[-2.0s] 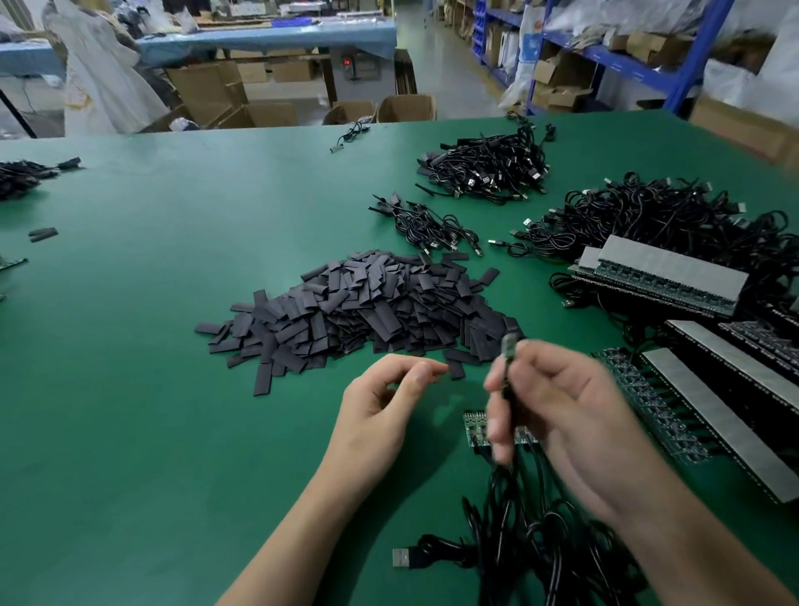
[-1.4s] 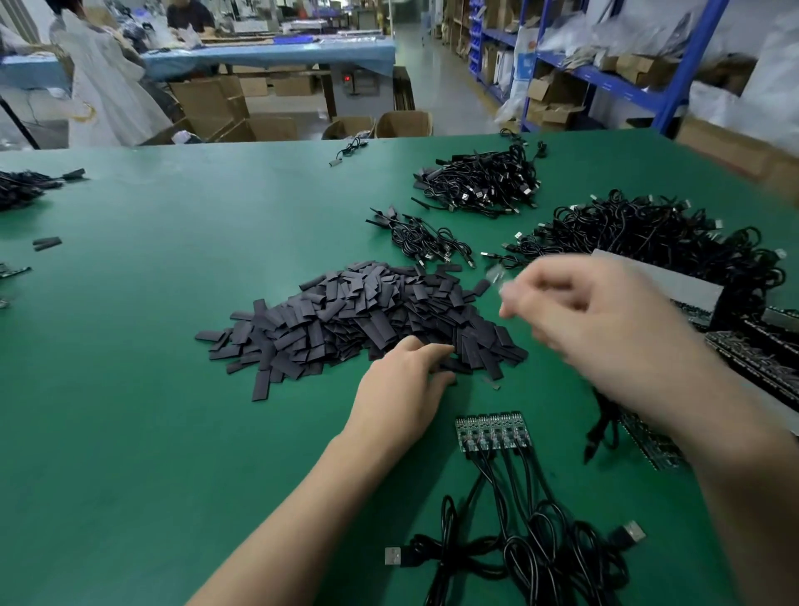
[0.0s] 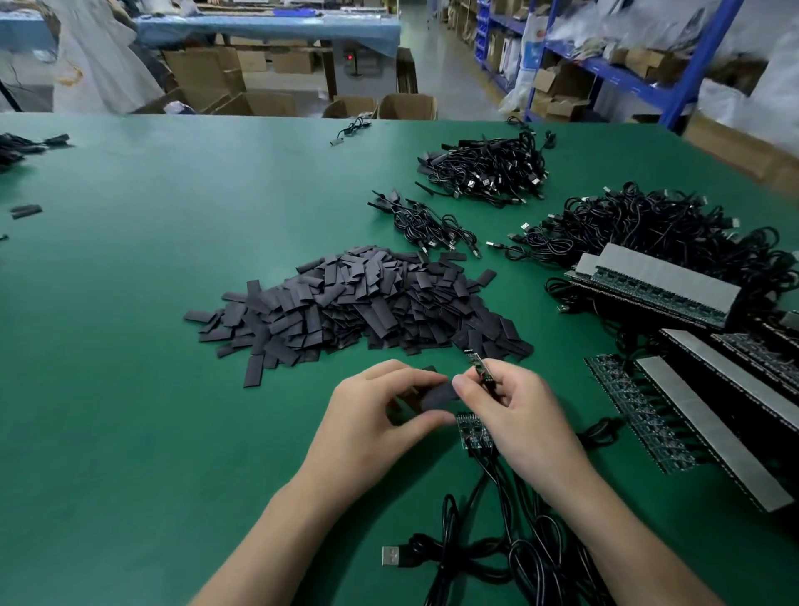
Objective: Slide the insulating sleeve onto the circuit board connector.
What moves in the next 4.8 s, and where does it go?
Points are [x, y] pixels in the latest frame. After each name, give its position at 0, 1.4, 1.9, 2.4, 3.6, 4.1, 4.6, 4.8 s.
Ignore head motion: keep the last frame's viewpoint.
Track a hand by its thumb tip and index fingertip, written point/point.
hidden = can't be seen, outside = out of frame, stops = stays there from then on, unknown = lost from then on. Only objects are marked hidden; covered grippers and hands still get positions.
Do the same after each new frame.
black USB cable with small circuit board: [481, 370] [446, 403] [448, 400] [448, 402] [440, 389] [441, 390] [413, 368] [407, 368]
flat black insulating sleeve: [437, 396] [422, 401] [422, 399] [427, 402] [426, 374] [430, 374] [389, 352] [382, 351]
left hand: [451, 413]/[445, 381] [429, 409]/[431, 388] [432, 406]/[432, 386] [434, 409]/[438, 390] [425, 386]/[414, 349] [420, 374]/[418, 356] [368, 345]/[372, 340] [365, 344]/[365, 340]
right hand: [453, 375]/[462, 400] [451, 402]/[470, 430] [454, 402]/[448, 387] [455, 406]/[447, 380] [454, 394]/[450, 372] [450, 396]/[453, 372] [454, 410]/[455, 404] [449, 414]/[455, 420]

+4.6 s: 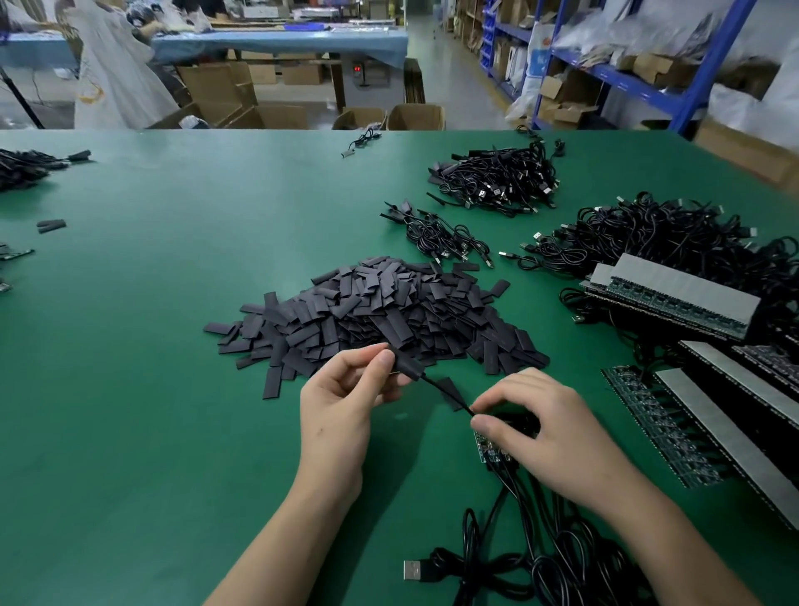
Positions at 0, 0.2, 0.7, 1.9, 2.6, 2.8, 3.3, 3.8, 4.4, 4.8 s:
circuit board panel with attached cables: [491, 450] [491, 450] [491, 450] [511, 440] [499, 420] [499, 419] [499, 420] [500, 419] [508, 412] [492, 434]
black USB cable with small circuit board: [431, 381] [425, 381] [481, 277] hidden hidden hidden hidden hidden hidden hidden
black USB cable with small circuit board: hidden hidden hidden hidden hidden hidden hidden hidden [470, 419] [457, 405]
flat black insulating sleeve: [407, 365] [400, 364] [457, 265] hidden hidden hidden hidden hidden hidden hidden
left hand: [387, 358]/[391, 353] [383, 357]/[383, 352] [428, 381]/[435, 369] [484, 460]/[477, 420] [466, 415]/[467, 419] [465, 412]/[468, 417] [463, 413]/[469, 417] [465, 413]/[470, 418] [462, 409]/[468, 405] [452, 401]/[455, 395]
right hand: [472, 423]/[473, 416] [467, 427]/[474, 433] [489, 293]/[490, 306] [495, 435]/[502, 432] [466, 425]/[474, 414] [468, 424]/[477, 414] [469, 423]/[480, 412] [471, 424]/[480, 413] [467, 414]/[482, 408] [475, 409]/[467, 405]

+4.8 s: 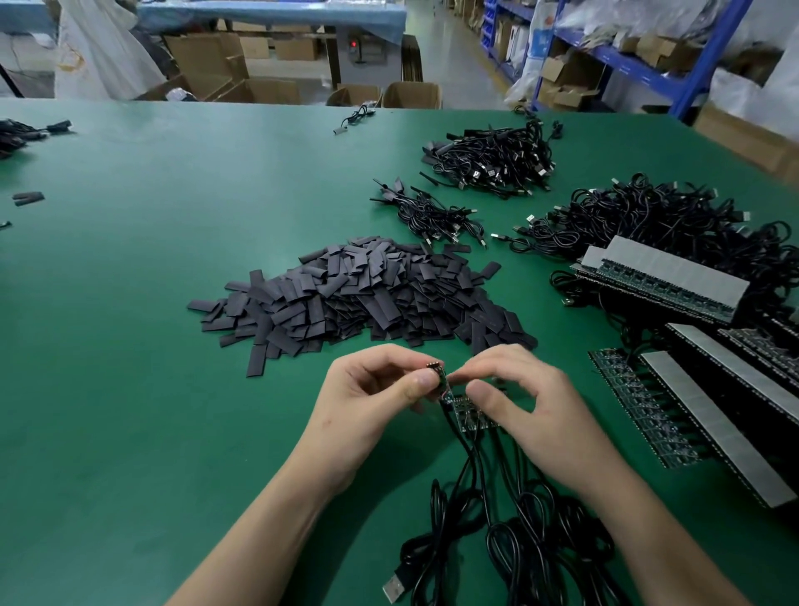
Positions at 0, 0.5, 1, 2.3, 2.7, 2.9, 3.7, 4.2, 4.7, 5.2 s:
black USB cable with small circuit board: [441, 382] [636, 338] [549, 307] [485, 352] [451, 384] [450, 392] [452, 403] [456, 410] [458, 396] [465, 387]
flat black insulating sleeve: [433, 368] [433, 368] [440, 369] [423, 374] [418, 379] [423, 386] [427, 399] [436, 405] [432, 393] [443, 371]
left hand: [435, 378]/[438, 373] [432, 360]/[438, 371] [457, 380]/[439, 346] [441, 396]/[427, 372] [440, 393]/[418, 376] [446, 396]/[426, 378] [444, 411]/[440, 390] [452, 416]/[457, 394] [444, 403]/[443, 381] [435, 381]/[426, 342]
right hand: [459, 388]/[451, 384] [588, 369]/[556, 382] [587, 310]/[570, 376] [492, 363]/[470, 381] [462, 390]/[460, 423] [460, 392]/[465, 432] [460, 397]/[471, 440] [456, 402]/[461, 443] [458, 405]/[469, 418] [470, 392]/[454, 400]

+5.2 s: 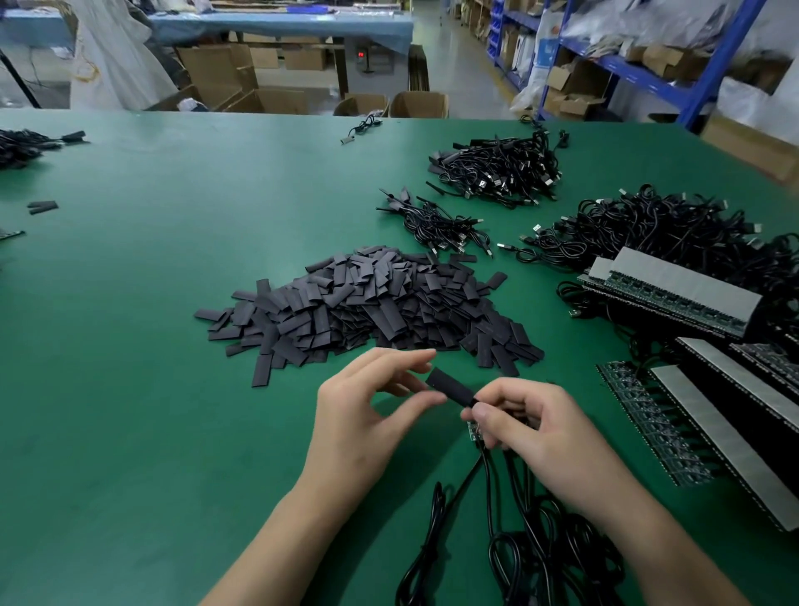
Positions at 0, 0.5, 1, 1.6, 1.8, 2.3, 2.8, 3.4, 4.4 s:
circuit board panel with attached cables: [476, 431] [476, 431] [476, 431] [476, 431] [476, 431] [485, 422] [485, 411] [491, 401] [493, 412]
black USB cable with small circuit board: [471, 401] [466, 406] [466, 411] [427, 373] [430, 369] [471, 219] hidden hidden hidden
flat black insulating sleeve: [449, 386] [452, 386] [458, 391] [398, 345] [397, 346] hidden hidden hidden hidden
left hand: [440, 394]/[432, 355] [435, 387]/[436, 367] [444, 390]/[441, 375] [387, 351]/[379, 343] [386, 349]/[382, 339] [496, 448]/[471, 401] [478, 415]/[465, 409] [462, 399]/[463, 399] [458, 399]/[459, 395]
right hand: [476, 407]/[460, 414] [461, 408]/[457, 425] [459, 410]/[463, 419] [456, 425]/[459, 420] [465, 418]/[467, 415] [480, 219]/[477, 237] [449, 243]/[439, 259] [468, 403]/[462, 393] [487, 391]/[469, 394]

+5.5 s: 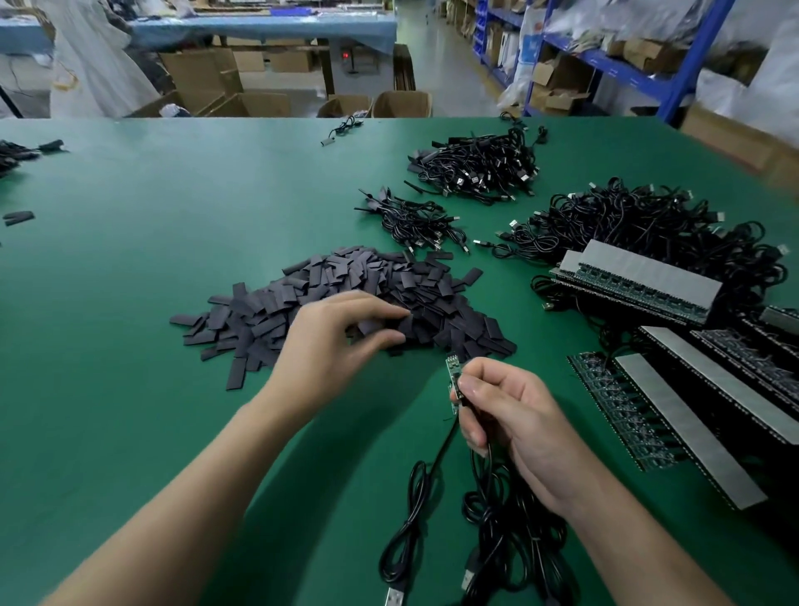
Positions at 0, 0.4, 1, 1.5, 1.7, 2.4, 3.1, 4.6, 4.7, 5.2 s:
black USB cable with small circuit board: [454, 371] [435, 392] [419, 413] [420, 421] [421, 422] [427, 418] [428, 414] [394, 384] [382, 379] [454, 234]
flat black insulating sleeve: [393, 325] [407, 394] [407, 402] [407, 416] [411, 418] [414, 415] [411, 411] [379, 362] [365, 354] [446, 221]
left hand: [401, 335]/[404, 314] [408, 402]/[414, 386] [404, 405]/[412, 387] [403, 418]/[416, 401] [412, 424]/[421, 402] [415, 419]/[422, 398] [414, 414]/[418, 396] [364, 357]/[363, 356] [344, 353]/[351, 349] [452, 446]/[437, 399]
right hand: [456, 379]/[458, 405] [445, 399]/[464, 422] [430, 419]/[457, 440] [429, 420]/[452, 442] [429, 420]/[444, 440] [435, 408]/[439, 424] [433, 407]/[436, 422] [423, 437]/[424, 440] [419, 450]/[423, 455] [490, 275]/[484, 293]

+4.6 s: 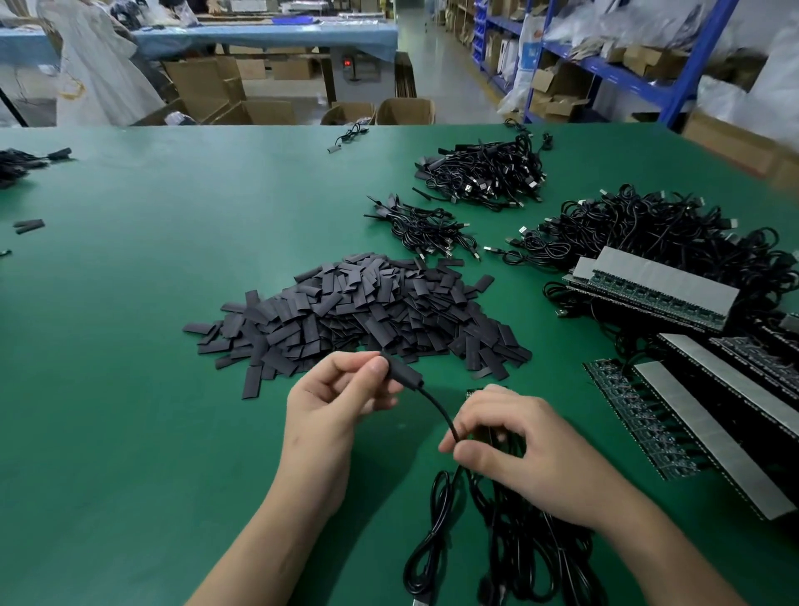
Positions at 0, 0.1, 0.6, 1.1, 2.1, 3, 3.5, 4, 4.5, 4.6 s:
circuit board panel with attached cables: [487, 395] [487, 395] [487, 395] [487, 395] [455, 407] [450, 418] [457, 415] [457, 423] [469, 421] [469, 421]
black USB cable with small circuit board: [428, 396] [417, 390] [484, 245] [417, 191] [437, 200] stops
black USB cable with small circuit board: hidden hidden hidden hidden hidden hidden [431, 424] [431, 395] [552, 331] [535, 335]
flat black insulating sleeve: [401, 371] [386, 363] [464, 230] hidden hidden hidden hidden hidden hidden hidden
left hand: [386, 366]/[385, 365] [366, 363]/[372, 358] [476, 456]/[455, 408] [482, 455]/[478, 421] [446, 411]/[443, 417] [433, 417]/[434, 422] [433, 415]/[441, 419] [431, 404]/[432, 401] [373, 340]/[390, 316] [379, 337]/[395, 315]
right hand: [449, 447]/[446, 450] [444, 460]/[446, 465] [508, 283]/[502, 301] [435, 184]/[446, 189] [446, 408]/[456, 392] [444, 420]/[443, 412] [443, 422]/[441, 410] [441, 400]/[442, 389] [576, 355]/[539, 372] [564, 359]/[528, 380]

